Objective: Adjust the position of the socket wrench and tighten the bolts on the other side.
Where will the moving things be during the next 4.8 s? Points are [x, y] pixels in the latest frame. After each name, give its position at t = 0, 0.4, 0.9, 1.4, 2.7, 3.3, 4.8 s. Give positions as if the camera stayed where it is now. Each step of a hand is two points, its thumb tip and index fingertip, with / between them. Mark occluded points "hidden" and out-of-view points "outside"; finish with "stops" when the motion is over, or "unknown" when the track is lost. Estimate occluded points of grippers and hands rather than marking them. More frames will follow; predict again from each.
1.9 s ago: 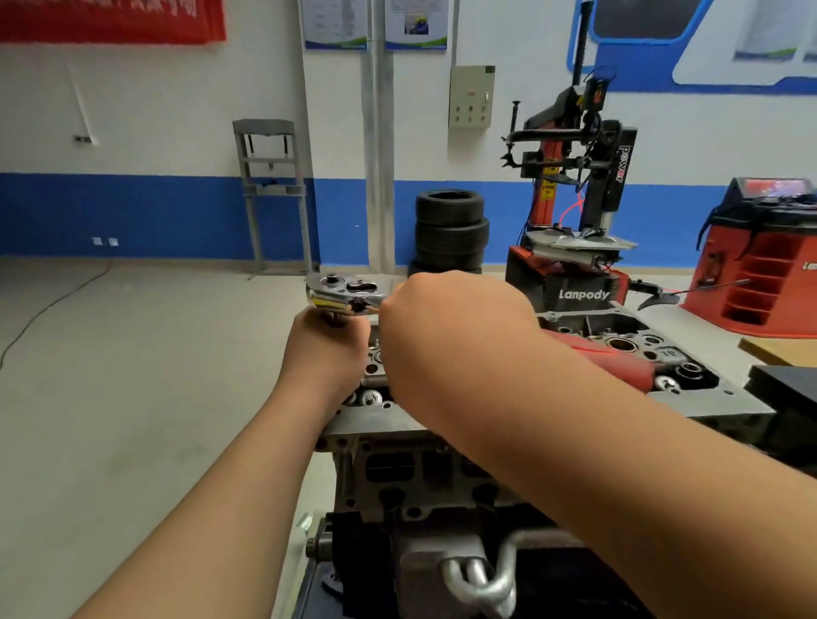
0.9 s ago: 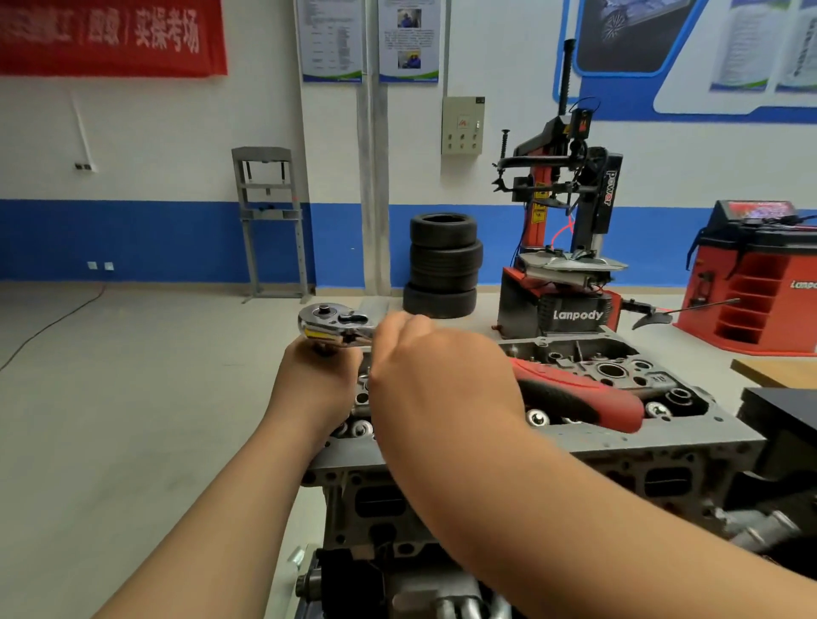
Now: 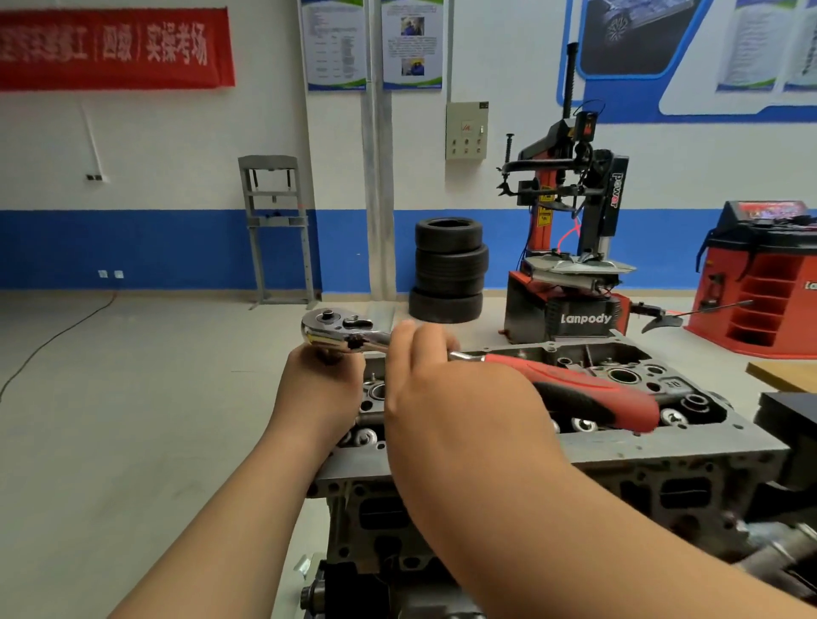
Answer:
ratchet wrench with red handle: [466, 362] [332, 305] [457, 362] [332, 302] [441, 321] [333, 307] [466, 357]
left hand: [347, 348]/[354, 365] [347, 355]/[368, 366] [335, 358]/[352, 373] [349, 359]/[369, 362] [347, 353]/[352, 368] [364, 352]/[357, 370] [346, 361]/[356, 370]
right hand: [424, 384]/[409, 315] [358, 349]/[323, 288] [396, 367]/[386, 340] [364, 349]/[319, 290] [411, 349]/[388, 296] [346, 316]/[312, 308] [385, 388]/[386, 324]

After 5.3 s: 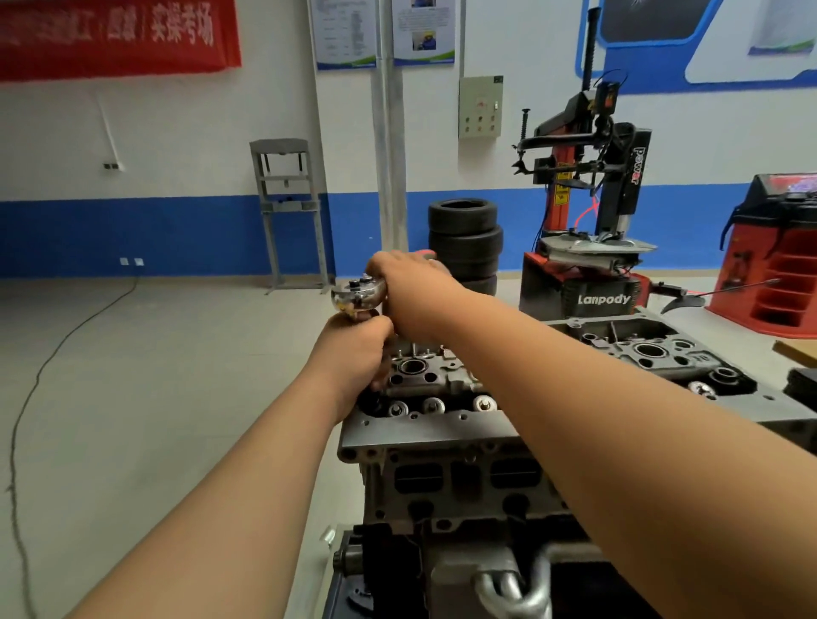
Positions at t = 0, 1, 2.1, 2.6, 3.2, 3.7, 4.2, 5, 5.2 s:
ratchet wrench with red handle: [389, 281] [435, 281] [462, 295] [429, 281] [488, 324] [428, 282] [475, 301] [428, 281] [475, 302]
left hand: [384, 337]/[381, 347] [383, 330]/[386, 346] [371, 332]/[379, 342] [393, 327]/[383, 329] [367, 325]/[377, 341] [399, 328]/[393, 328] [383, 325]/[387, 347] [398, 316]/[384, 340] [385, 314]/[386, 337]
right hand: [384, 309]/[369, 276] [439, 319]/[426, 263] [449, 326]/[451, 259] [425, 321]/[419, 274] [435, 316]/[447, 315] [405, 292]/[417, 291] [445, 334]/[439, 284] [400, 284]/[415, 298] [439, 311]/[451, 304]

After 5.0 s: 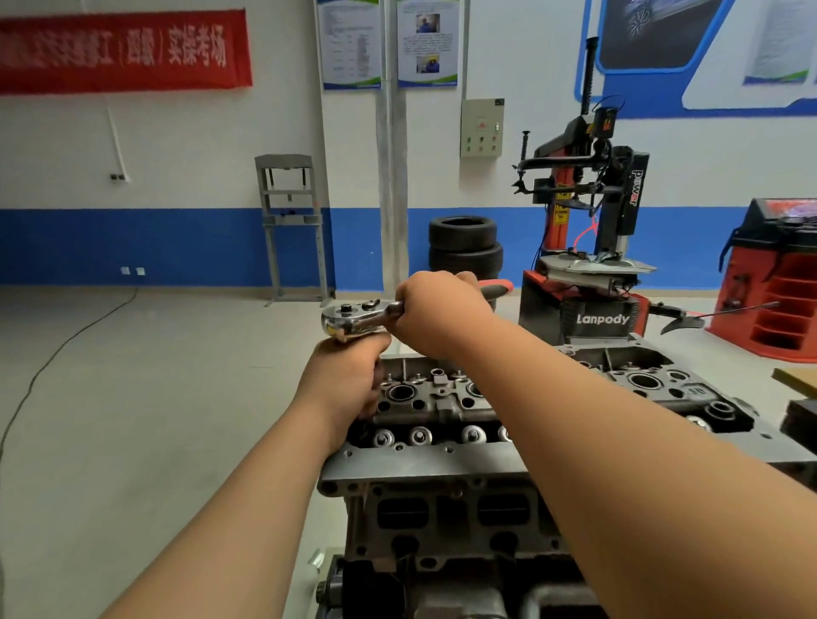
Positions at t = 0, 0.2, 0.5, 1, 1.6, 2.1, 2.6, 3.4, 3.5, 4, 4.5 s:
ratchet wrench with red handle: [419, 305] [464, 330] [473, 336] [413, 306] [422, 308] [450, 319] [449, 317] [485, 366] [476, 335] [400, 301] [433, 309]
left hand: [387, 340]/[370, 367] [374, 339]/[374, 363] [348, 338]/[354, 352] [373, 348]/[378, 371] [388, 344]/[392, 364] [348, 348]/[368, 350] [365, 354]/[361, 346] [370, 339]/[359, 331] [363, 347]/[358, 335] [348, 359]/[348, 349] [363, 354]/[359, 351]
right hand: [391, 308]/[405, 322] [427, 338]/[440, 331] [400, 366]/[413, 325] [405, 337]/[398, 295] [398, 325]/[402, 310] [424, 352]/[420, 300] [410, 358]/[411, 294] [401, 382]/[401, 297] [421, 355]/[413, 309] [398, 335]/[390, 282] [425, 349]/[407, 289]

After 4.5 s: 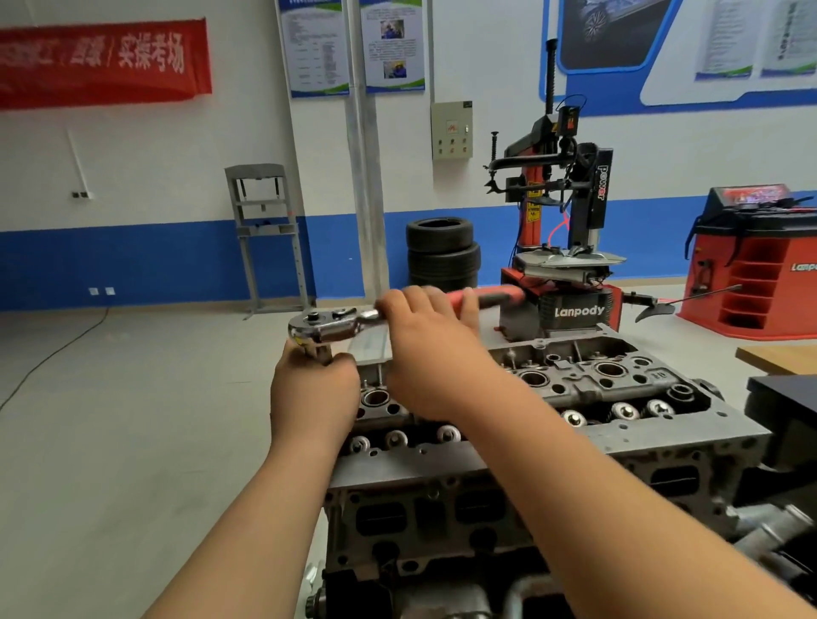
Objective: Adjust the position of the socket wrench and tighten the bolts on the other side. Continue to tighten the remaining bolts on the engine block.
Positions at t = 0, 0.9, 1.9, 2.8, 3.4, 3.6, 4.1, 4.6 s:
ratchet wrench with red handle: [402, 313] [413, 317] [435, 334] [378, 243] [448, 309] [437, 320] [430, 339] [412, 285]
long chrome and black socket bit: [320, 354] [323, 355] [318, 355] [317, 327] [366, 377] [355, 392] [331, 388] [323, 379]
left hand: [335, 362]/[332, 360] [344, 350]/[343, 357] [347, 359]/[353, 370] [345, 441]/[325, 413] [350, 428]/[342, 411] [329, 405]/[340, 383] [343, 383]/[350, 381] [340, 384]/[338, 385]
right hand: [396, 353]/[375, 294] [395, 341]/[392, 318] [393, 372]/[387, 316] [290, 267]/[302, 257] [351, 314]/[371, 310] [328, 330]/[356, 319] [315, 313]/[324, 341] [301, 264]/[319, 304]

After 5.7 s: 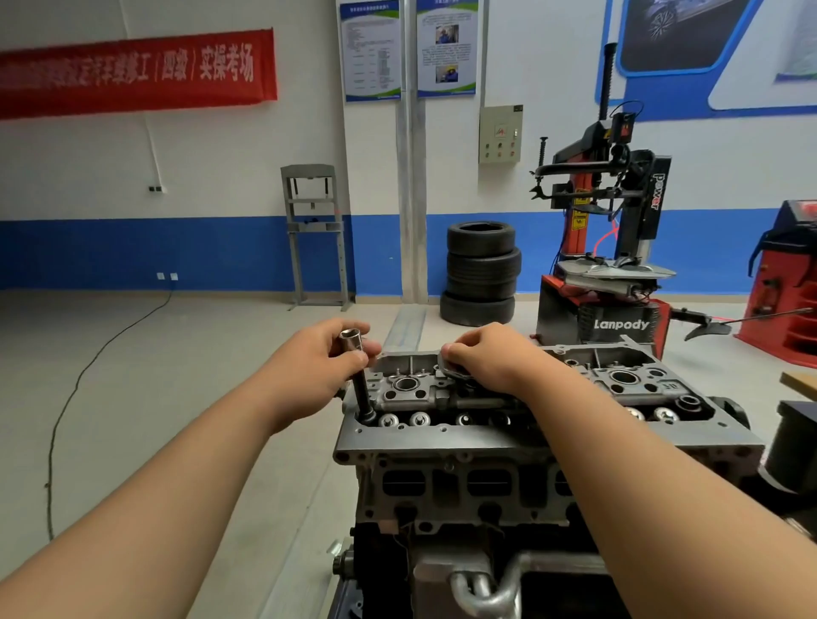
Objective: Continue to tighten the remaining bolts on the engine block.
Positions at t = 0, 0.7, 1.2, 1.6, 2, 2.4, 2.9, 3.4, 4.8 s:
ratchet wrench with red handle: [511, 393] [530, 402] stops
long chrome and black socket bit: [357, 370] [359, 366] [357, 365] [358, 366] [357, 367] [359, 364] [357, 363] [361, 367] [373, 377]
left hand: [368, 351]/[371, 332] [371, 365]/[378, 357] [369, 352]/[367, 350] [355, 366]/[367, 346] [352, 356]/[377, 350] [374, 348]/[378, 341] [390, 334]/[389, 351] [363, 380]/[370, 367] [373, 416]/[366, 380]
right hand: [442, 342]/[446, 359] [436, 363]/[453, 378] [435, 360]/[451, 373] stops

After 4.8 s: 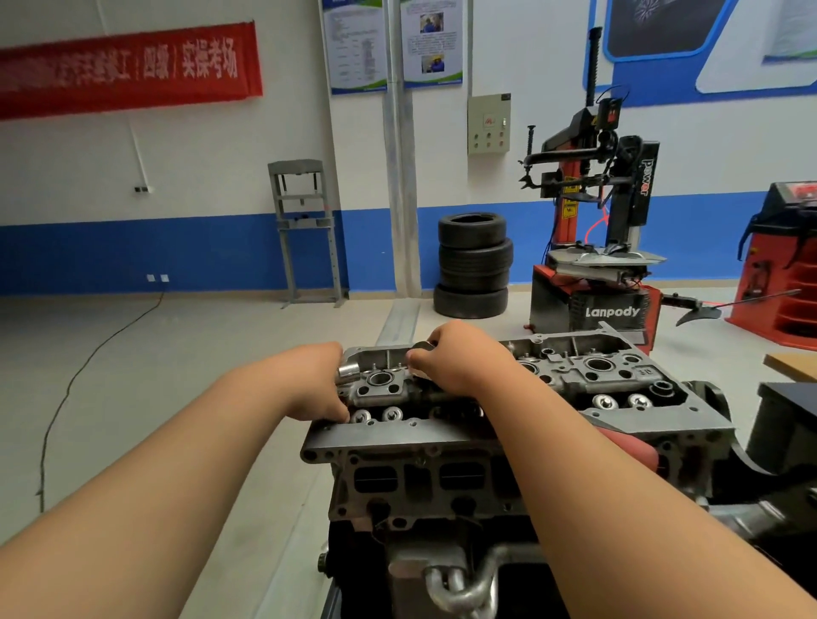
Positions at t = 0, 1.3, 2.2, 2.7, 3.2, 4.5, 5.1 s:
ratchet wrench with red handle: [511, 396] [456, 316] [413, 307] [389, 313] [427, 305] [431, 296] [426, 313]
long chrome and black socket bit: [346, 373] [352, 317] [351, 330] [346, 337] [345, 338] [356, 327] [354, 329]
left hand: [346, 413]/[339, 376] [386, 344]/[361, 336] [348, 282]/[362, 299] [336, 288]/[348, 297] [333, 289]/[350, 304] [349, 291]/[373, 313] [337, 291]/[358, 319]
right hand: [409, 351]/[431, 361] [372, 269]/[370, 292] [421, 314]/[427, 322] [411, 335]/[409, 325] [453, 312]/[444, 309] [454, 304]/[437, 297] [451, 338]/[440, 308]

